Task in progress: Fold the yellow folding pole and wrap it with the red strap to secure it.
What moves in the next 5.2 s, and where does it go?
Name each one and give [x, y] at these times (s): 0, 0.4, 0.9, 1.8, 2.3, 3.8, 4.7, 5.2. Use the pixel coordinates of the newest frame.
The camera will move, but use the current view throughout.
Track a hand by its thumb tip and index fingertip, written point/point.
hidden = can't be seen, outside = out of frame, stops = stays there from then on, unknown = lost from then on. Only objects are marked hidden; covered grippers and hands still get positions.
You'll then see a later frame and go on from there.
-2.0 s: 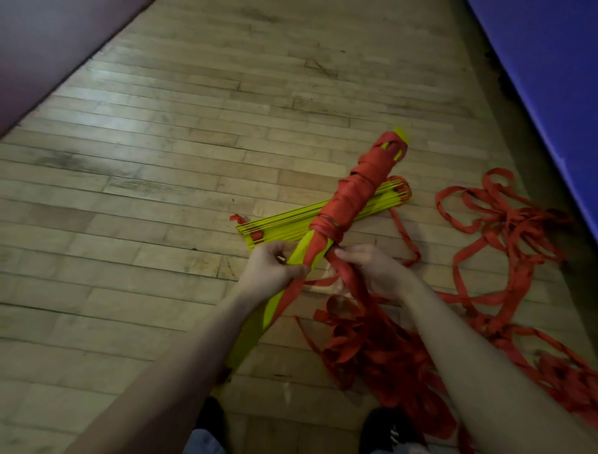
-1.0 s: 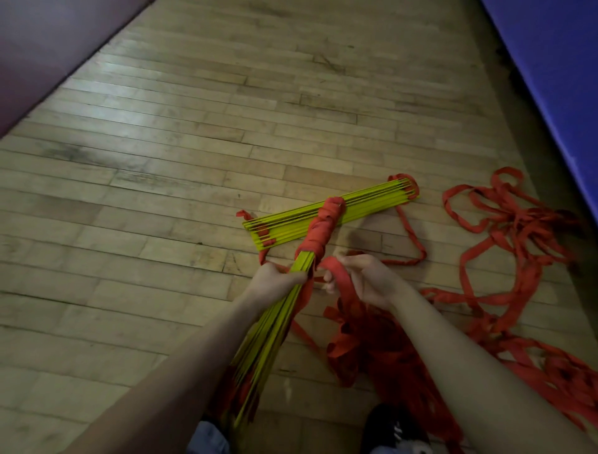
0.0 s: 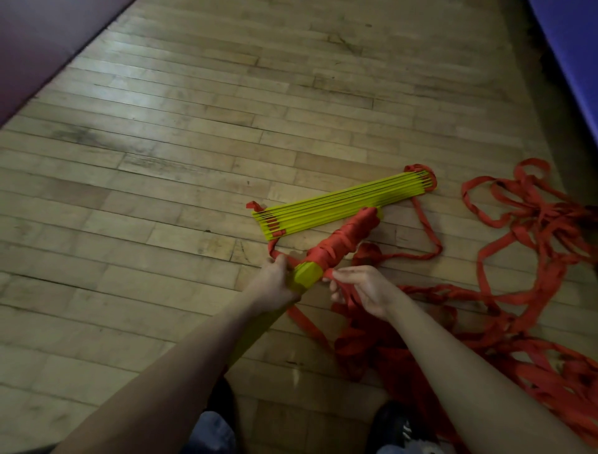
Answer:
yellow folding slat bundle with red wrapping: [310, 270] [321, 250] [311, 257] [305, 266] [325, 272] [402, 50] [395, 34] [402, 61]
long red strap: [381, 351] [385, 340] [385, 343] [385, 344] [386, 344] [482, 392] [478, 402] [462, 395]
left hand: [300, 294]/[290, 265] [314, 265]/[309, 253] [304, 275]/[294, 232] [305, 287]/[284, 267] [327, 302]/[315, 268] [367, 160]/[329, 99] [359, 116]/[336, 62] [379, 121]/[361, 111]
right hand: [330, 275]/[325, 281] [338, 255]/[334, 260] [339, 264]/[343, 274] [334, 260]/[326, 265] [338, 259]/[331, 263] [419, 85]/[402, 115] [384, 88]/[397, 127] [408, 81]/[417, 122]

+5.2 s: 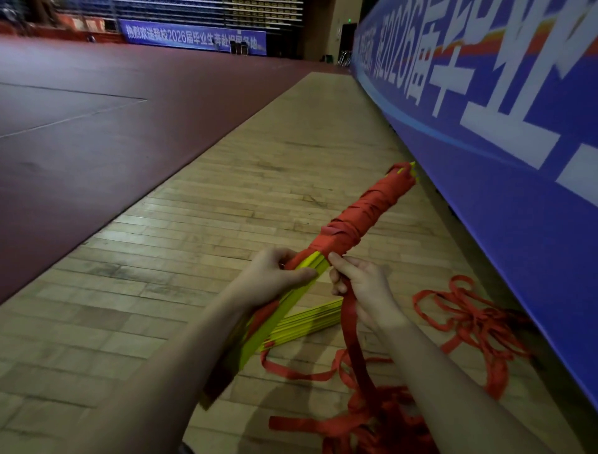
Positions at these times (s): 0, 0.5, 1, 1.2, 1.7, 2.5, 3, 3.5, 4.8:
yellow folding slat bundle with red wrapping: [322, 249] [314, 243] [319, 244] [326, 242] [322, 239] [345, 241] [336, 239] [344, 245] [328, 240]
long red strap: [372, 403] [371, 403] [379, 406] [380, 407] [380, 412] [384, 413] [383, 415] [382, 415] [375, 413]
left hand: [316, 271]/[311, 266] [304, 267]/[294, 245] [305, 280]/[295, 254] [316, 277]/[303, 253] [309, 276]/[304, 240] [327, 273]/[311, 241] [323, 283]/[305, 264] [327, 285]/[318, 260] [310, 272]/[296, 247]
right hand: [327, 254]/[331, 270] [323, 260]/[316, 268] [324, 258]/[324, 270] [331, 254]/[331, 263] [326, 255]/[327, 266] [347, 252]/[343, 265] [347, 249]/[330, 267] [343, 257]/[341, 271] [337, 260]/[331, 263]

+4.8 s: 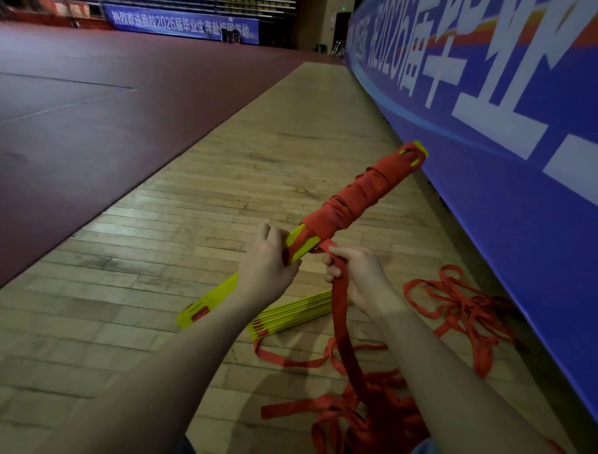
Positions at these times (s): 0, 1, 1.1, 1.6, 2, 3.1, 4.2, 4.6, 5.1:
yellow folding slat bundle with red wrapping: [318, 227] [329, 223] [329, 227] [342, 220] [344, 215] [354, 229] [351, 223] [328, 231] [337, 232]
left hand: [301, 260]/[287, 235] [318, 256]/[308, 237] [318, 262]/[306, 241] [335, 269]/[322, 239] [319, 249]/[319, 258] [319, 252]/[327, 240] [328, 272]/[324, 246] [317, 266]/[300, 251] [318, 260]/[317, 248]
right hand: [327, 248]/[321, 251] [342, 231]/[347, 250] [336, 235]/[338, 249] [339, 223]/[351, 243] [341, 224]/[349, 245] [344, 234]/[350, 252] [339, 237]/[342, 253] [343, 229]/[324, 259] [337, 238]/[327, 253]

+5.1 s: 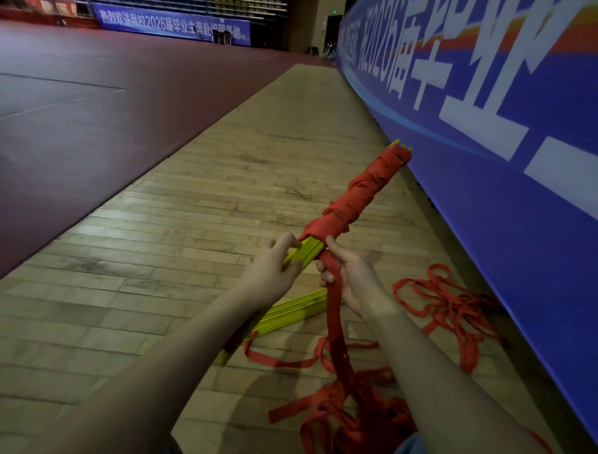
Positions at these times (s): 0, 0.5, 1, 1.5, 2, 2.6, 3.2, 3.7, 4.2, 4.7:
yellow folding slat bundle with red wrapping: [322, 232] [318, 238] [333, 229] [317, 227] [329, 221] [322, 216] [333, 212] [325, 212] [338, 207] [336, 214]
left hand: [304, 259]/[303, 248] [300, 274]/[284, 259] [308, 265]/[301, 243] [299, 272]/[286, 253] [313, 263]/[303, 252] [305, 261]/[303, 233] [311, 265]/[296, 232] [298, 270]/[298, 236] [301, 254]/[309, 227] [304, 256]/[303, 237]
right hand: [323, 237]/[313, 252] [310, 244]/[307, 261] [327, 243]/[327, 256] [317, 244]/[311, 258] [319, 232]/[319, 253] [317, 229]/[314, 247] [318, 232]/[320, 246] [313, 235]/[312, 250] [321, 225]/[323, 243] [316, 238]/[313, 252]

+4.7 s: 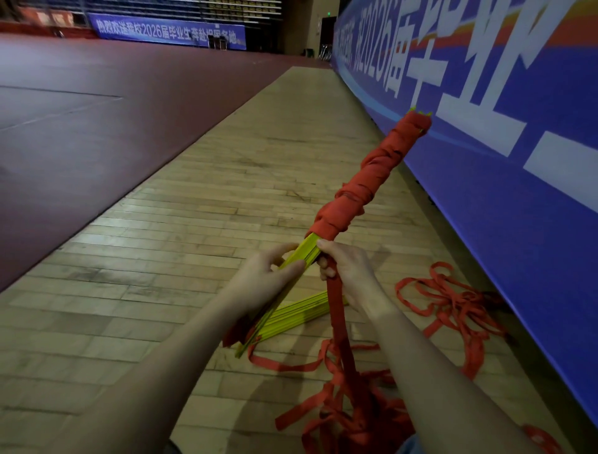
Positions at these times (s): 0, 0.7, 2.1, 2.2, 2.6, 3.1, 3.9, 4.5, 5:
yellow folding slat bundle with red wrapping: [335, 217] [335, 213] [333, 213] [332, 212] [326, 209] [339, 218] [349, 213] [333, 212] [340, 228]
long red strap: [353, 386] [351, 387] [357, 388] [355, 388] [356, 385] [354, 388] [354, 380] [343, 376] [337, 377]
left hand: [304, 260]/[303, 240] [301, 260]/[281, 248] [304, 261]/[293, 247] [303, 260]/[295, 258] [297, 256]/[276, 239] [309, 288]/[301, 250] [305, 260]/[307, 246] [297, 258]/[279, 243] [301, 285]/[288, 259]
right hand: [316, 241]/[312, 256] [315, 239]/[315, 251] [317, 237]/[321, 250] [316, 237]/[317, 250] [315, 238]/[310, 257] [324, 243]/[325, 257] [319, 247]/[322, 261] [308, 249]/[301, 263] [315, 243]/[314, 263]

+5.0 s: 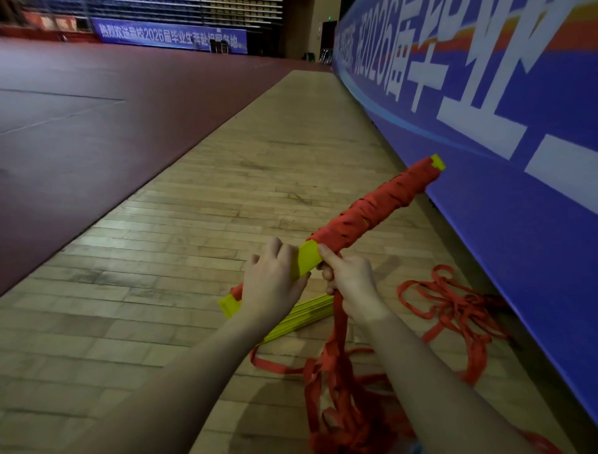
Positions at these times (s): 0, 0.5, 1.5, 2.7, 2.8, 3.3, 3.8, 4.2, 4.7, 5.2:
yellow folding slat bundle with red wrapping: [344, 230] [343, 200] [358, 203] [348, 206] [346, 210] [354, 197] [362, 198] [349, 194] [352, 203] [344, 214]
long red strap: [341, 379] [345, 375] [344, 375] [344, 377] [342, 378] [345, 375] [349, 374] [347, 375] [354, 377] [344, 379]
left hand: [305, 287]/[292, 261] [313, 268]/[300, 228] [312, 262]/[313, 236] [318, 274]/[310, 243] [319, 274]/[311, 243] [301, 275]/[305, 234] [307, 259]/[310, 237] [309, 256]/[297, 225] [331, 283]/[312, 254] [308, 286]/[305, 248]
right hand: [319, 245]/[318, 265] [320, 241]/[326, 254] [320, 246]/[322, 256] [329, 238]/[334, 259] [330, 237]/[332, 259] [321, 237]/[326, 254] [321, 239]/[328, 255] [322, 233]/[319, 254] [337, 235]/[348, 261] [319, 242]/[321, 260]

